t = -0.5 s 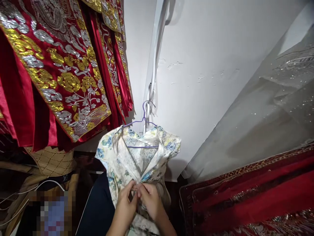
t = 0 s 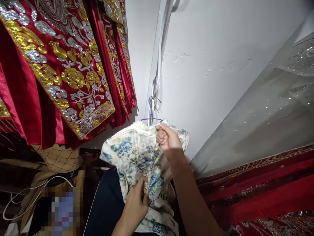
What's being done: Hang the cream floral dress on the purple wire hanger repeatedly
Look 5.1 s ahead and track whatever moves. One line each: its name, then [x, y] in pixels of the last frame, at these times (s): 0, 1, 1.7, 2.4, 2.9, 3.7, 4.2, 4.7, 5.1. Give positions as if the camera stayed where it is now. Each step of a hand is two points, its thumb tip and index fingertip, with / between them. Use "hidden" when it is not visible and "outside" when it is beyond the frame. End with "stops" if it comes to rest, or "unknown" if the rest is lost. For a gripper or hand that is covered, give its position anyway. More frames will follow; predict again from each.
cream floral dress: [145, 169] [151, 171] [158, 186] [168, 211] [161, 179] [150, 182] [151, 180] [151, 182] [153, 176]
purple wire hanger: [151, 118] [151, 118] [151, 118] [151, 118] [151, 118] [151, 118] [151, 118] [151, 118] [156, 125]
left hand: [146, 192]/[149, 183] [117, 149]/[117, 152] [145, 176]/[139, 182] [155, 208]/[164, 209] [133, 168]/[133, 171] unknown
right hand: [157, 129]/[154, 133] [143, 189]/[145, 202] [166, 171]/[161, 166] [172, 210]/[172, 210] [184, 135]/[179, 131] [165, 144]/[169, 150] [162, 143]/[167, 149] [159, 150]/[166, 157] [178, 147]/[183, 138]

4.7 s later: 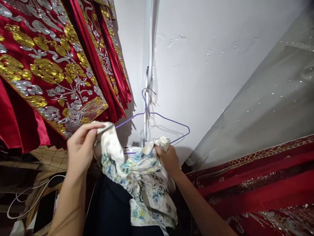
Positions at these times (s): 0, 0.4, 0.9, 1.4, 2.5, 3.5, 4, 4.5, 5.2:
cream floral dress: [145, 180] [149, 173] [161, 165] [157, 164] [152, 165] [142, 166] [142, 165] [152, 171] [142, 177]
purple wire hanger: [148, 126] [147, 120] [146, 114] [141, 111] [172, 114] [138, 123] stops
left hand: [99, 130]/[103, 128] [128, 122]/[129, 123] [116, 119]/[118, 124] [119, 121]/[119, 125] [107, 150]/[123, 144] [129, 170]/[128, 164] [146, 181]/[144, 180] [146, 165]/[144, 156] [115, 145]/[114, 147]
right hand: [155, 146]/[162, 153] [175, 141]/[180, 132] unknown

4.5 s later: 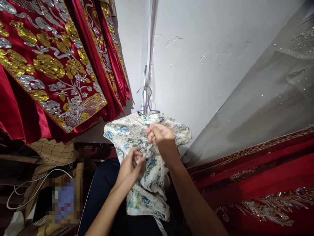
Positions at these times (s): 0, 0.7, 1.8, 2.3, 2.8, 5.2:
cream floral dress: [147, 164] [138, 171] [139, 182] [152, 162] [154, 171] [182, 158]
purple wire hanger: [149, 111] [149, 111] [149, 111] [149, 111] [149, 111] [167, 97]
left hand: [141, 160]/[140, 151] [113, 141]/[112, 142] [137, 149]/[143, 147] [123, 156]/[119, 161] [141, 158]/[143, 151] [141, 113]/[143, 112]
right hand: [151, 124]/[147, 132] [139, 176]/[141, 186] [139, 170]/[134, 169] [171, 121]/[173, 124] [154, 129]/[154, 130] [254, 140]/[213, 136]

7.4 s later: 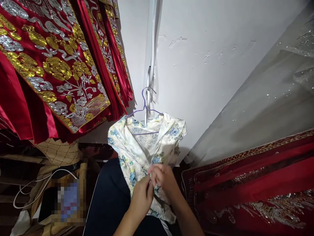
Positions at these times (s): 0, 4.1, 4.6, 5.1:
cream floral dress: [146, 161] [146, 151] stops
smartphone with lit screen: [70, 202] [62, 200] [47, 208] [58, 201]
left hand: [153, 183]/[155, 188] [73, 208]/[63, 208] [40, 234]/[40, 225] [59, 228]/[65, 227]
right hand: [150, 165]/[149, 172] [76, 194]/[77, 196] [70, 188]/[54, 199] [76, 184]/[66, 191]

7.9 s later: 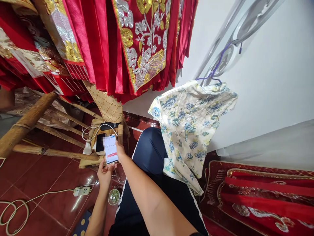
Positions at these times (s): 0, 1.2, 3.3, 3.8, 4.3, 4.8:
plastic cup of green drink: [114, 196] [114, 196] hidden hidden [104, 189] [83, 181]
white charging cable: [118, 176] [118, 175] [115, 169] [115, 169] [115, 169] hidden
right hand: [115, 140]/[113, 143] [115, 148]/[117, 148] [128, 196]/[122, 203] [125, 190]/[117, 199] [115, 206]/[113, 185] [89, 202]/[91, 164]

